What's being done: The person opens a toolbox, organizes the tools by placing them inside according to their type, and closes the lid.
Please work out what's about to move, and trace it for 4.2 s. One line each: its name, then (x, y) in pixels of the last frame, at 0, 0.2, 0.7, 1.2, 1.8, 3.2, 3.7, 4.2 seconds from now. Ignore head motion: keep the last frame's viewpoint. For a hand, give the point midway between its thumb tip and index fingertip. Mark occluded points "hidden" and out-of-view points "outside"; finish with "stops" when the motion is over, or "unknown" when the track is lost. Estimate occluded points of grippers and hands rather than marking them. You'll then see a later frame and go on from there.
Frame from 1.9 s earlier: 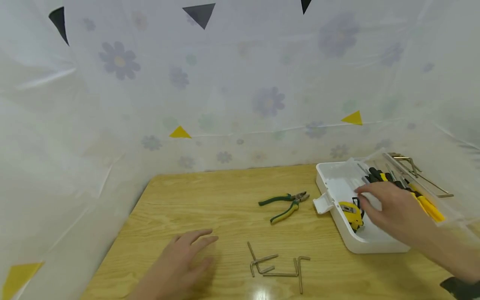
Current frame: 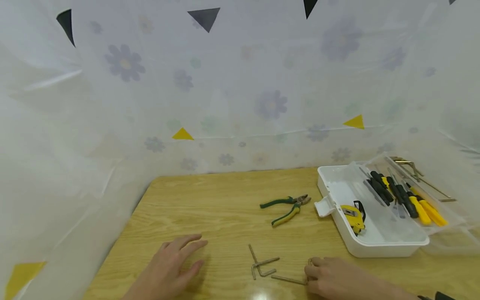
large brass hex key: hidden hidden hidden (310, 268) (314, 264) (422, 177) hidden hidden
left hand: (208, 252) (208, 253) (209, 253) (210, 254) (209, 254) (252, 274) (247, 271) (243, 270)
right hand: outside outside outside (320, 279) (330, 284) (441, 185) unknown

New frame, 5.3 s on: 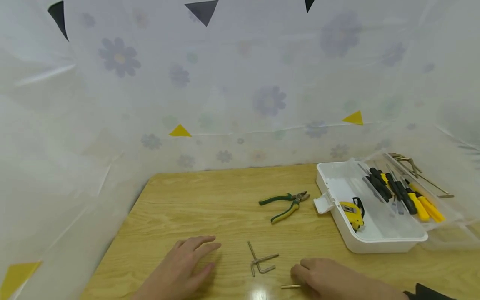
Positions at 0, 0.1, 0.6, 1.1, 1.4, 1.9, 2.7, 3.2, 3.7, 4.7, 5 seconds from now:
large brass hex key: (295, 286) (297, 284) (300, 282) (304, 280) (304, 279) (306, 272) (370, 203) (421, 176) (419, 173) hidden hidden
left hand: (219, 254) (219, 254) (221, 255) (223, 256) (223, 257) (222, 257) (243, 266) (250, 273) (250, 273) (242, 270) (231, 259)
right hand: (298, 290) (300, 288) (302, 281) (311, 284) (319, 289) (325, 290) (390, 224) (432, 188) (433, 178) (424, 178) (390, 181)

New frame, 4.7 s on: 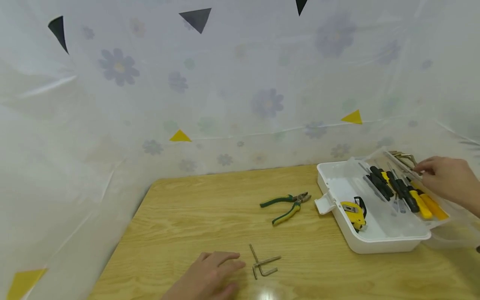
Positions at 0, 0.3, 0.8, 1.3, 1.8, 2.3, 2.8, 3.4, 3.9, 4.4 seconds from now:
medium brass hex key: (267, 262) (267, 262) (267, 262) (275, 273) (302, 260) (290, 245) (295, 248) (361, 197) (443, 180) hidden
thin brass hex key: (257, 260) (257, 260) (257, 260) (267, 254) (307, 248) hidden hidden (306, 249) stops
left hand: (244, 273) (233, 263) (219, 257) (220, 259) (224, 261) (222, 261) (223, 261) (242, 268) (257, 274) (250, 273)
right hand: (426, 175) (391, 180) (280, 242) (276, 276) (303, 264) (296, 249) (301, 251) (373, 200) (464, 177) unknown

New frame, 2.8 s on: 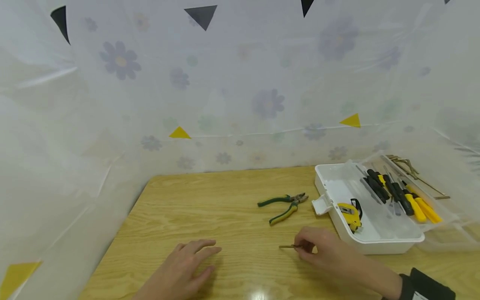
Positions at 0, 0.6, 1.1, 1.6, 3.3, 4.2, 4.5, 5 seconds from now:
medium brass hex key: (292, 247) (358, 199) (438, 184) hidden hidden hidden hidden hidden
thin brass hex key: hidden (302, 248) (302, 248) (302, 248) hidden (298, 249) (297, 262) (301, 254)
left hand: (220, 258) (239, 266) (254, 272) (247, 271) (228, 265) stops
right hand: (298, 250) (370, 202) (458, 182) unknown

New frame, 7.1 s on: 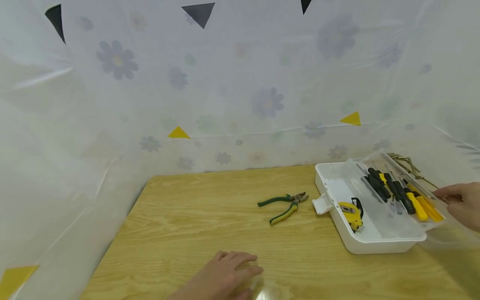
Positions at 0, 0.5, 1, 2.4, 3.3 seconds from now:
green and yellow pliers: (288, 205) (288, 205) (288, 205) (285, 238) (313, 212)
left hand: (260, 280) (233, 262) (216, 254) (217, 259) (228, 260)

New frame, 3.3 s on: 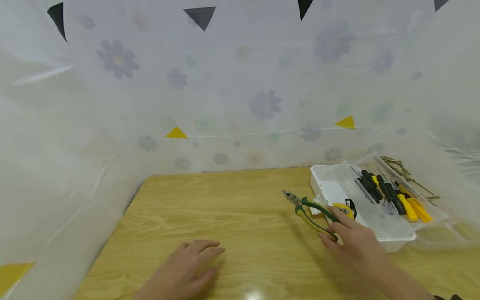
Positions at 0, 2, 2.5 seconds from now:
left hand: (224, 258) (237, 261) (233, 260)

